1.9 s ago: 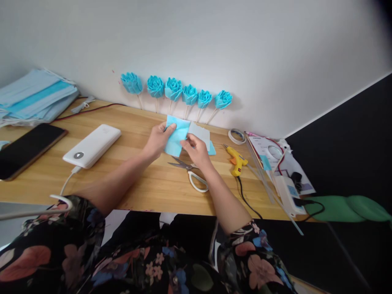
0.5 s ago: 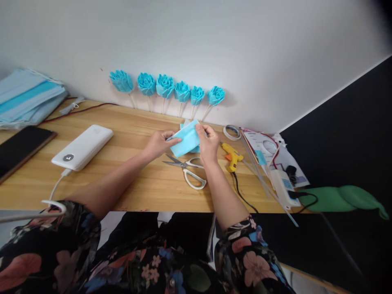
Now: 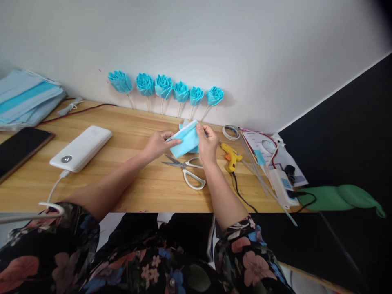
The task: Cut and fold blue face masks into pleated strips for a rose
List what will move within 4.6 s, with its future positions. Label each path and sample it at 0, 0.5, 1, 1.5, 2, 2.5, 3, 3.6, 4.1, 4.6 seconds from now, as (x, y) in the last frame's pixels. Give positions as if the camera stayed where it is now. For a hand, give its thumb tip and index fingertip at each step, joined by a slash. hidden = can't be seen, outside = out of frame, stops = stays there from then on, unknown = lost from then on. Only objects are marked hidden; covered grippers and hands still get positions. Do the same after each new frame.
blue mask fabric piece: (185, 140) (178, 141) (175, 132) (177, 132) (179, 137) (179, 141) (172, 124) (162, 123) (160, 121) (158, 119)
white-handled scissors: (186, 167) (186, 167) (186, 167) (186, 167) (186, 167) (186, 167) (186, 167) (186, 167) (186, 169) (194, 155)
left hand: (182, 141)/(174, 144) (183, 138)/(179, 139) (172, 125)/(171, 130) (175, 126)/(173, 131) (181, 134)/(179, 134) (183, 140)/(180, 141) (170, 123)/(170, 123) (161, 119)/(159, 120) (163, 126)/(156, 122) (160, 121)/(158, 119)
right hand: (197, 124)/(194, 130) (182, 132)/(181, 137) (176, 138)/(177, 133) (175, 138)/(181, 142) (185, 129)/(186, 139) (184, 130)/(183, 134) (177, 137)/(181, 141) (180, 153)/(181, 150) (190, 178)/(186, 164) (204, 152)/(184, 153)

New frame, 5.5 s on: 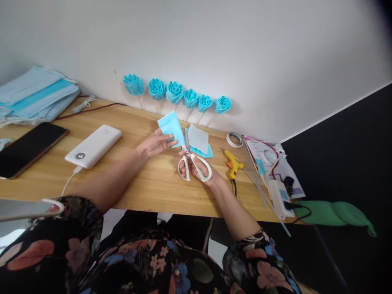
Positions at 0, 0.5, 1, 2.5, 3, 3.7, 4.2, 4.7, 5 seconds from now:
blue mask fabric piece: (172, 128) (169, 127) (170, 128) (167, 125) (168, 125) (164, 123) (158, 118) (159, 119) (161, 120)
left hand: (176, 136)/(173, 130) (174, 134)/(172, 129) (175, 134)/(173, 129) (174, 130)/(172, 129) (174, 131)/(171, 129) (171, 126)/(165, 124) (165, 120)/(160, 119) (166, 121)/(161, 120) (168, 123)/(163, 122)
right hand: (193, 156)/(180, 155) (195, 147)/(180, 150) (195, 150)/(179, 150) (193, 152)/(176, 152) stops

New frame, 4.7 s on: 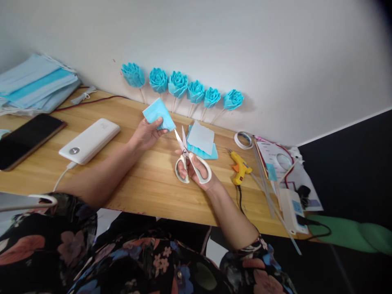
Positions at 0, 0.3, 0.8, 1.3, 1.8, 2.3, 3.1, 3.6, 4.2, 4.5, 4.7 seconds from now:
blue mask fabric piece: (159, 114) (161, 116) (163, 116) (169, 121) (171, 125) (171, 124) (170, 126) (170, 125) (168, 121) (168, 121) (171, 124)
left hand: (166, 117)/(162, 116) (168, 119)/(164, 118) (168, 120)/(166, 119) (173, 128)/(173, 123) (177, 134)/(177, 130) (179, 134)/(177, 130) (178, 135)/(178, 132) (178, 133)/(176, 128) (175, 127)/(170, 124) (174, 127)/(170, 123) (176, 130)/(174, 125)

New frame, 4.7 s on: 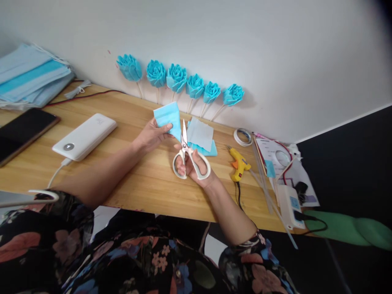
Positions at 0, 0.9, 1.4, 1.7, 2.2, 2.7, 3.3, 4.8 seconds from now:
left hand: (175, 125)/(173, 121) (179, 132)/(179, 129) (178, 132)/(179, 127) (178, 131)/(179, 127) (175, 124)/(176, 126) (171, 122)/(173, 126) (168, 114)/(174, 121) (176, 130)/(175, 127)

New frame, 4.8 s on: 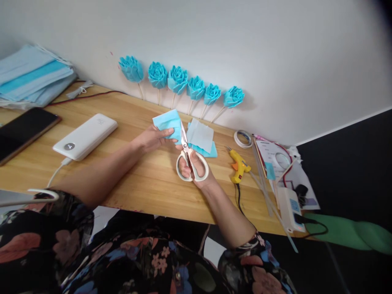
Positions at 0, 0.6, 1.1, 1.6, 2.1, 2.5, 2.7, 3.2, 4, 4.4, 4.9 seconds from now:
blue mask fabric piece: (169, 125) (169, 123) (167, 122) (167, 124) (159, 117) (160, 115) (161, 116) (166, 120) (174, 126) stops
left hand: (176, 130)/(176, 128) (172, 122)/(173, 125) (171, 116)/(170, 124) (170, 118)/(168, 124) (161, 107)/(162, 115) (158, 105)/(164, 114) (159, 107)/(164, 116) (165, 112)/(170, 123) (177, 127)/(180, 128) (179, 131)/(180, 130) (179, 133)/(179, 133)

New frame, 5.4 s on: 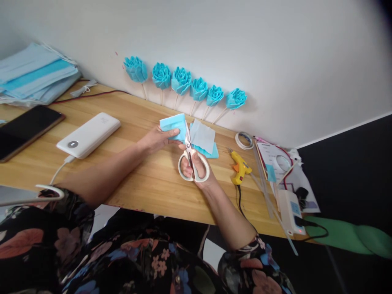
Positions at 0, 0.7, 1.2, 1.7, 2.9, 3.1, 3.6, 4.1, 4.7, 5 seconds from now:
blue mask fabric piece: (174, 127) (172, 126) (174, 127) (173, 127) (169, 127) (168, 126) (166, 122) (165, 121) (167, 124) (164, 122)
left hand: (180, 130)/(182, 130) (175, 119)/(176, 125) (177, 121)/(178, 126) (176, 120)/(177, 126) (176, 125)/(173, 127) (176, 125)/(173, 127) (172, 119)/(171, 121) (170, 116)/(171, 120) stops

